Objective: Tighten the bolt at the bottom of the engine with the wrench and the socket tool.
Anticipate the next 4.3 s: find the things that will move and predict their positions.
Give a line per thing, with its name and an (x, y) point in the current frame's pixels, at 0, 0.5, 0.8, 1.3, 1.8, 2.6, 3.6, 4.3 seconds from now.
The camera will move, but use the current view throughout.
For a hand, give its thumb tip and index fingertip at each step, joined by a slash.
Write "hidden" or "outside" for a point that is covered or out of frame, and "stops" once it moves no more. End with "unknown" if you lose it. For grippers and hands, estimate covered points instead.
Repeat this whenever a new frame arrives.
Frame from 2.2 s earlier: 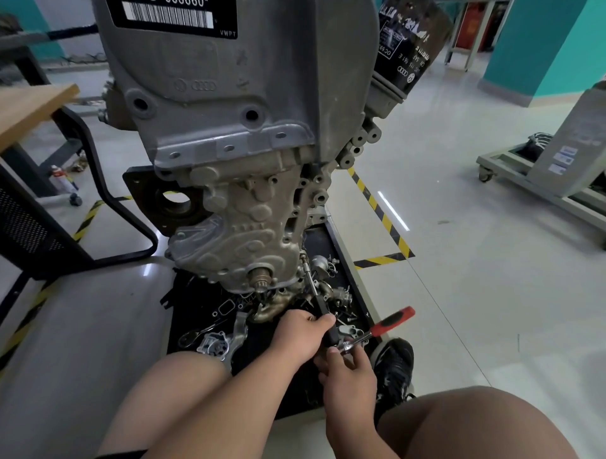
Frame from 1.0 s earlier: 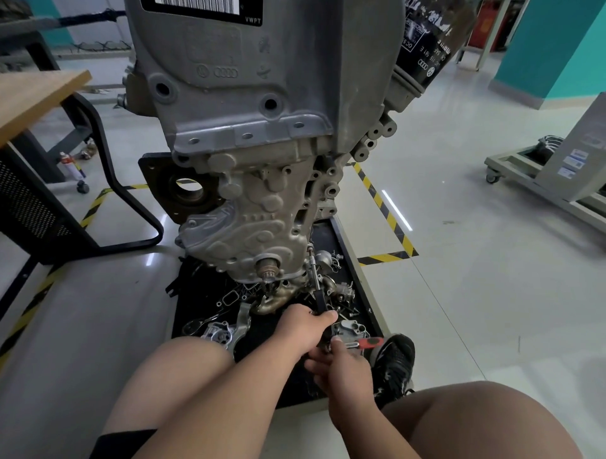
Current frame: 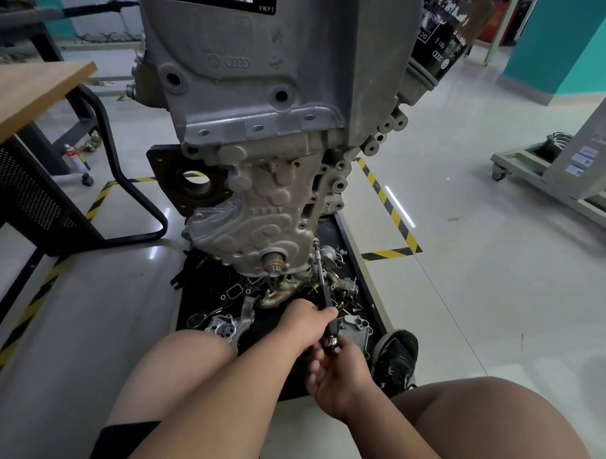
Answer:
red-handled ratchet wrench: (333, 345) (386, 322) (375, 315) (341, 340) (331, 341) (339, 336) (381, 325) (345, 319)
left hand: (332, 306)/(322, 325) (340, 305)/(324, 324) (341, 303)/(323, 318) (339, 302)/(330, 325) (338, 304)/(327, 324) (343, 301)/(331, 320) (341, 299)/(327, 322) (335, 303)/(324, 325)
right hand: (333, 333)/(314, 345) (338, 330)/(332, 339) (333, 328)/(335, 323) (343, 327)/(326, 341) (335, 327)/(323, 344) (342, 321)/(328, 334) (335, 330)/(332, 323) (321, 334)/(337, 303)

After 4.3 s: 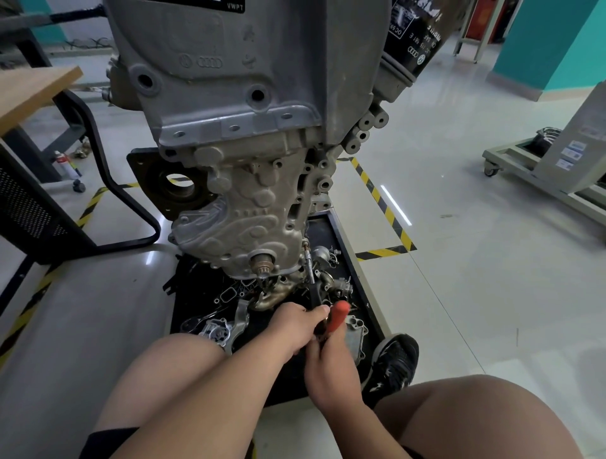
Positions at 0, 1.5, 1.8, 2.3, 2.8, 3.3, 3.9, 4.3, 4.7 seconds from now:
red-handled ratchet wrench: (335, 319) (329, 307) (335, 314) (369, 319) (346, 312) (366, 320) (333, 307) (358, 312) (369, 320)
left hand: (325, 303)/(314, 326) (293, 319)/(294, 332) (309, 303)/(313, 326) (324, 301)/(325, 326) (323, 301)/(321, 324) (326, 302)/(323, 324) (324, 299)/(321, 313) (324, 291)/(322, 314) (323, 294)/(324, 316)
right hand: (311, 335)/(327, 303) (313, 307)/(317, 298) (312, 305)/(320, 292) (332, 300)/(313, 311) (318, 329)/(323, 330) (334, 321)/(319, 332) (317, 318)/(323, 302) (327, 313)/(324, 305) (331, 316)/(313, 319)

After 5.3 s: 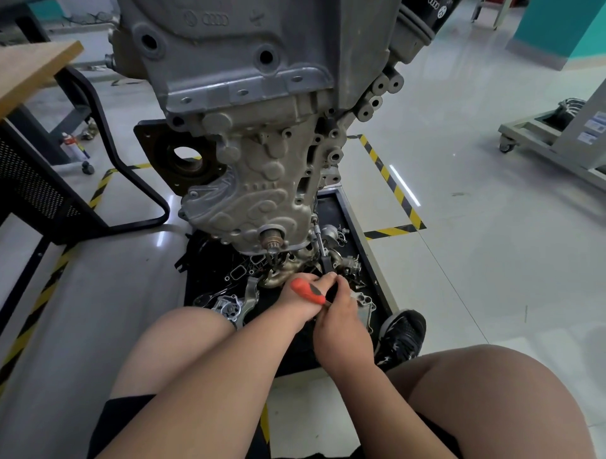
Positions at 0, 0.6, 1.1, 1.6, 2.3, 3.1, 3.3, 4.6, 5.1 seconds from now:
red-handled ratchet wrench: (312, 292) (368, 285) (379, 290) (387, 287) (382, 265) (370, 264) (366, 265) (365, 269) (440, 266)
black-handled socket tool: (326, 262) (323, 260) (325, 262) (329, 265) (308, 279) (292, 281) (287, 284) (287, 286) (361, 268)
small metal bolt: hidden hidden hidden hidden (242, 265) (213, 269) (210, 273) (235, 253) (307, 230)
left hand: (332, 270)/(329, 293) (327, 265)/(328, 290) (323, 268)/(332, 289) (307, 278)/(320, 280) (240, 263)/(250, 251) (218, 257)/(219, 262) (218, 254)/(213, 264) (231, 249)/(238, 249) (301, 224)/(298, 229)
right hand: (320, 300)/(333, 272) (336, 287)/(328, 279) (341, 286)/(321, 282) (336, 283)/(329, 294) (334, 289)/(331, 312) (325, 296)/(318, 319) (321, 299)/(322, 329) (322, 297)/(318, 315) (393, 285)/(375, 284)

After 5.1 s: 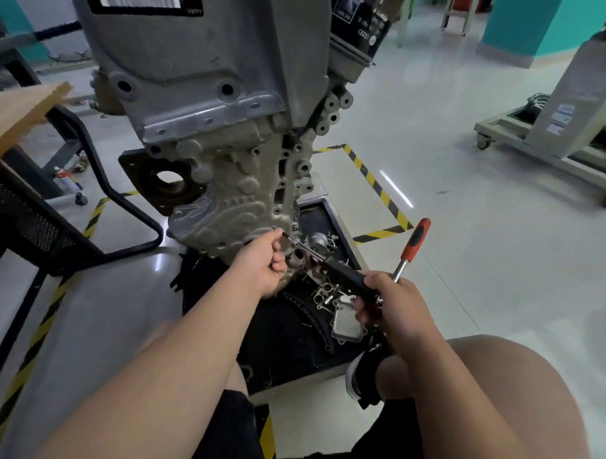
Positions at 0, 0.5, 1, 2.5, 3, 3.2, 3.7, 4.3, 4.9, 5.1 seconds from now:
red-handled ratchet wrench: (406, 257) (404, 257) (401, 259) (365, 284) (353, 268) (353, 263) (333, 285) (360, 263) (363, 284) (329, 290)
black-handled socket tool: (336, 267) (340, 249) (336, 248) (316, 244) stops
small metal bolt: (287, 237) (305, 207) (301, 201) hidden hidden hidden hidden hidden hidden hidden
left hand: (281, 232)/(278, 237) (304, 209)/(305, 214) (300, 203)/(301, 210) (328, 257)/(323, 274) (326, 248)/(321, 269) (327, 246)/(320, 270) (322, 247)/(324, 265) stops
right hand: (366, 279)/(350, 280) (357, 266)/(349, 255) (353, 266)/(343, 255) (334, 259)/(312, 261) (315, 277)/(328, 268) (321, 280)/(327, 268) (335, 273)/(313, 278) (323, 276)/(332, 262) (336, 272)/(319, 280) (331, 274)/(313, 278)

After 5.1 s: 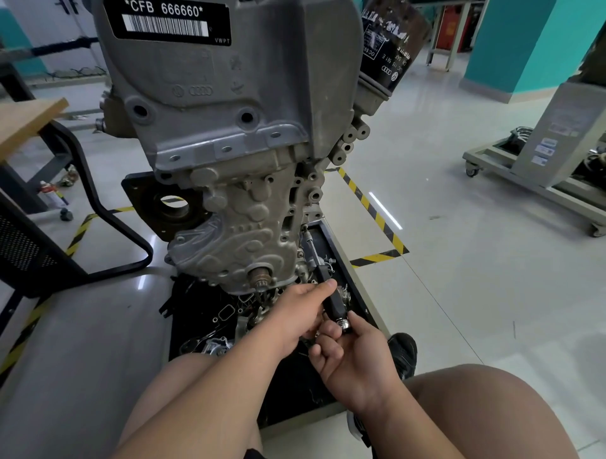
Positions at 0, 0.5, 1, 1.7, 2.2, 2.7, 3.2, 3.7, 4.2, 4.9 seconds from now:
red-handled ratchet wrench: (342, 326) (386, 290) (377, 290) (345, 325) (380, 315) (360, 288) (347, 325) (345, 325) (385, 299) (383, 309)
right hand: (342, 308)/(326, 313) (344, 301)/(343, 294) (335, 306)/(344, 287) (343, 312)/(325, 320) (345, 308)/(331, 321) (328, 310)/(341, 275) (346, 309)/(327, 321) (344, 311)/(326, 319) (341, 308)/(344, 283) (345, 308)/(331, 313)

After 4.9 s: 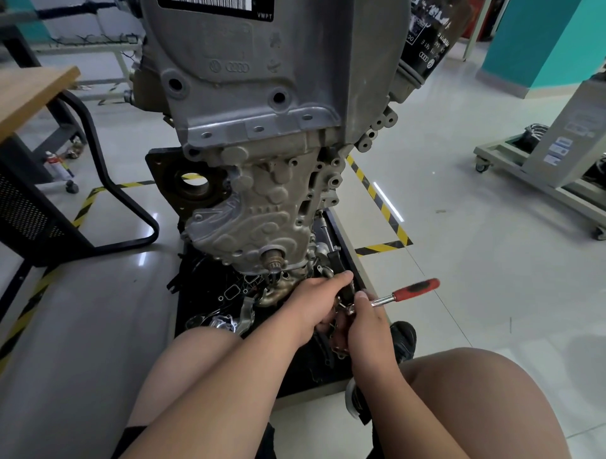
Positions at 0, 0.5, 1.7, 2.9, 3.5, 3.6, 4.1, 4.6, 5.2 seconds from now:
red-handled ratchet wrench: (395, 296) (348, 313) (364, 282) (354, 311) (348, 278) (346, 280) (382, 308) (349, 312) (395, 298)
right hand: (357, 294)/(343, 298) (348, 300)/(334, 318) (334, 299)/(351, 270) (351, 294)/(335, 302) (333, 304)/(344, 265) (330, 304)/(342, 266) (355, 300)/(338, 318) (352, 300)/(332, 308) (353, 297)/(348, 287)

